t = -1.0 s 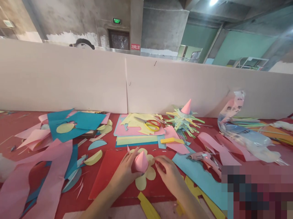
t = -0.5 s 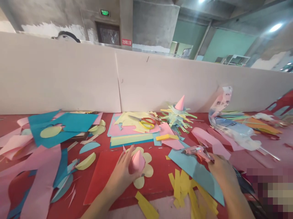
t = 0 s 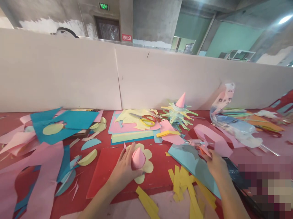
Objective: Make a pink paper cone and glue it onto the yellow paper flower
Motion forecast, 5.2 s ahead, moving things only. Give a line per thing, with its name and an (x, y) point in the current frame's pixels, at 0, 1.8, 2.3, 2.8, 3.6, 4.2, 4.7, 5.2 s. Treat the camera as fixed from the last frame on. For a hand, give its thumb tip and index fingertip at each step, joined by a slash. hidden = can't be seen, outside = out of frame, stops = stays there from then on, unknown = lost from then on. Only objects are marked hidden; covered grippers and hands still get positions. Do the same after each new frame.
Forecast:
pink paper cone: (138, 158) (137, 152) (137, 152) (138, 152) (138, 149) stops
yellow paper flower: (140, 165) (140, 165) (140, 165) (140, 165) (137, 159) stops
pink hot glue gun: (201, 146) hidden (168, 142) (163, 143) (163, 149) (161, 151) stops
left hand: (139, 169)/(135, 144) (131, 179)/(122, 153) (123, 152)/(126, 149) (136, 166)/(138, 167) (139, 171)/(140, 166) (139, 169)/(139, 166) (141, 169)/(141, 164) (141, 169)/(141, 164)

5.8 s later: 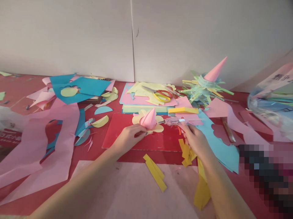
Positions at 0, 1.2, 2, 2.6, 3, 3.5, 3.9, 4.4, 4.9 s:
pink paper cone: (149, 120) (149, 119) (149, 119) (149, 120) (149, 120) (149, 121) (150, 119) (155, 119) (148, 115)
yellow paper flower: (148, 125) (149, 123) (148, 123) (149, 125) (149, 125) (149, 126) (151, 126) (156, 125) (149, 122)
pink hot glue gun: (179, 122) (169, 127) (171, 127) (175, 129) (175, 128) (178, 126) (187, 119) (191, 115) (189, 117)
left hand: (145, 133)/(147, 135) (142, 129)/(143, 130) (142, 130)/(144, 130) (145, 132)/(148, 135) (147, 136)/(148, 138) (146, 136)/(149, 137) (140, 115)/(140, 112) (156, 107)/(156, 107) (146, 108)/(144, 99)
right hand: (182, 123)/(184, 134) (172, 138)/(176, 135) (174, 137)/(177, 132) (179, 139)/(181, 136) (177, 138)/(177, 133) (179, 136)/(180, 134) (181, 127)/(185, 127) (186, 123)/(192, 125) (183, 125)/(187, 125)

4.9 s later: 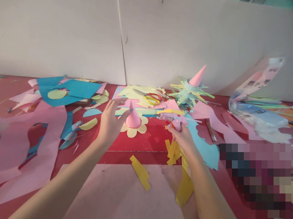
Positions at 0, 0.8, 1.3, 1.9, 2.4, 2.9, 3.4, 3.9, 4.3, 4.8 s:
pink hot glue gun: (174, 119) (171, 120) (169, 120) (169, 120) (169, 120) (157, 126) (151, 125) (150, 126) (152, 126) (155, 125)
left hand: (131, 111)/(129, 102) (130, 134)/(130, 133) (129, 135)/(129, 134) (130, 134)/(130, 134) (126, 131)/(128, 134) (124, 127)/(125, 130) stops
right hand: (168, 126)/(172, 127) (164, 127)/(171, 130) (163, 127)/(167, 131) (162, 128)/(168, 132) (162, 128)/(168, 132) (156, 133)/(163, 135) (151, 133)/(156, 130) (151, 134)/(155, 129) (153, 134)/(157, 130) (155, 135)/(158, 130)

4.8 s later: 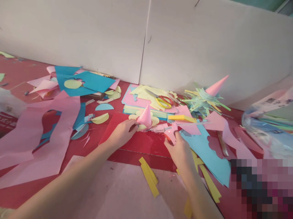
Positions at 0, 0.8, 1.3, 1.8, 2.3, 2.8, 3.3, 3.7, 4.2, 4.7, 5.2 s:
pink hot glue gun: (167, 130) (183, 128) (183, 128) (183, 128) (188, 126) (189, 125) (188, 126) (186, 126) stops
left hand: (136, 126)/(137, 129) (140, 131)/(143, 132) (140, 132)/(145, 134) (140, 132)/(140, 135) (150, 105)/(149, 103) (149, 97)/(150, 97) (145, 105)/(144, 99) (145, 141)/(145, 135) (144, 140)/(143, 135) (143, 136)/(145, 134) (142, 135)/(142, 136)
right hand: (167, 140)/(170, 135) (178, 134)/(182, 136) (176, 135)/(180, 136) (176, 135)/(180, 135) (183, 132)/(186, 135) (183, 132)/(188, 138) (181, 132)/(185, 137) (181, 132)/(183, 135) (177, 132)/(183, 138) stops

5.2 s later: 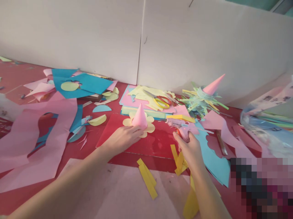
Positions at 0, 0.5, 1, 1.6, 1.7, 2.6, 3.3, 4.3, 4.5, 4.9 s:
pink hot glue gun: (182, 127) (177, 128) (162, 130) (163, 130) (163, 130) (163, 130) (167, 129) (175, 128) (181, 126) (181, 126)
left hand: (139, 136)/(140, 137) (137, 129)/(136, 132) (137, 129)/(136, 133) (137, 130)/(136, 133) (137, 130)/(136, 133) (137, 130)/(136, 132) (137, 130)/(137, 132) (137, 131)/(137, 132) (140, 133)/(140, 134) (138, 133)/(140, 136)
right hand: (174, 133)/(180, 138) (171, 136)/(177, 139) (162, 138)/(165, 137) (163, 138)/(165, 136) (164, 138)/(165, 135) (165, 138)/(166, 136) (168, 137)/(170, 136) (173, 136)/(177, 136) (178, 134)/(182, 135) (177, 134)/(181, 135)

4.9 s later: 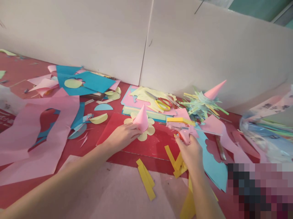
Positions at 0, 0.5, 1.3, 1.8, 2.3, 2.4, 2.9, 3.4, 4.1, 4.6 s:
yellow paper flower: (140, 126) (140, 126) (140, 126) (140, 126) (142, 127) (143, 128) (148, 127) (144, 129) (141, 127) (141, 127)

